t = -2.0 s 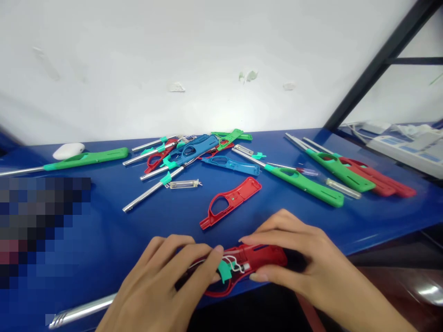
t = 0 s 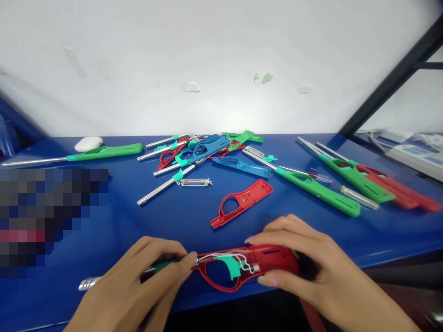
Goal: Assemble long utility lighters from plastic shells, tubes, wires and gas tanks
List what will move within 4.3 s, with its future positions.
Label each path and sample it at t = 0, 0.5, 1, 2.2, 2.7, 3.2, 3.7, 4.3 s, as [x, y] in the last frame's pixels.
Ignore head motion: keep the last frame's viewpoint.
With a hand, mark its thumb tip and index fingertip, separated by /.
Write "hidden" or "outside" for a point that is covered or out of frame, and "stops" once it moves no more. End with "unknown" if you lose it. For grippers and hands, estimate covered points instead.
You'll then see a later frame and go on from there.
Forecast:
clear gas tank: [195, 183] [195, 183] [195, 183] [195, 183] [195, 183] [199, 181] [226, 209] [267, 206]
right hand: [254, 275]/[243, 251] [255, 272]/[246, 255] [260, 276]/[236, 255] [257, 274]/[231, 252] [245, 200]/[232, 197] [208, 180]/[208, 181] [229, 205]/[225, 192] [255, 209]/[259, 198]

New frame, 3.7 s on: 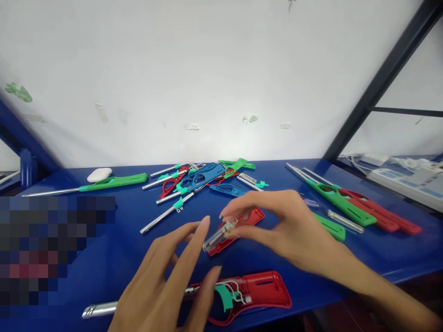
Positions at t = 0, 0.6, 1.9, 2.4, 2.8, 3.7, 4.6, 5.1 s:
red lighter body with metal tube and green trigger: [221, 291] [221, 291] [232, 292] [226, 294] [226, 296] [225, 296] [226, 302] [226, 302]
clear gas tank: [219, 236] [255, 233] [269, 255] [259, 266] [256, 268] [249, 271] [246, 276] [246, 276]
right hand: [223, 233]/[219, 221] [244, 236]/[247, 226] [255, 254]/[248, 252] [250, 270]/[243, 265] [250, 269]/[242, 266] [255, 272]/[242, 270] [256, 273]/[244, 278] [260, 272]/[246, 279]

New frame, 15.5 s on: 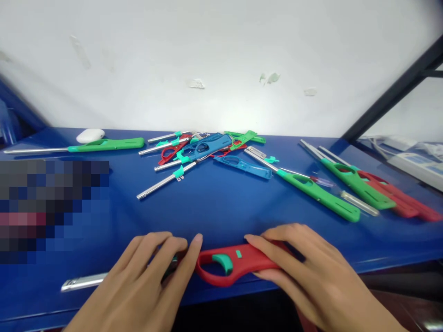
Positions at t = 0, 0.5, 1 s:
red lighter body with metal tube and green trigger: [218, 263] [222, 262] [226, 250]
red plastic shell half: [242, 260] [245, 259] [248, 250]
right hand: [267, 266]/[247, 241] [274, 255]/[249, 249] [271, 254]/[255, 236]

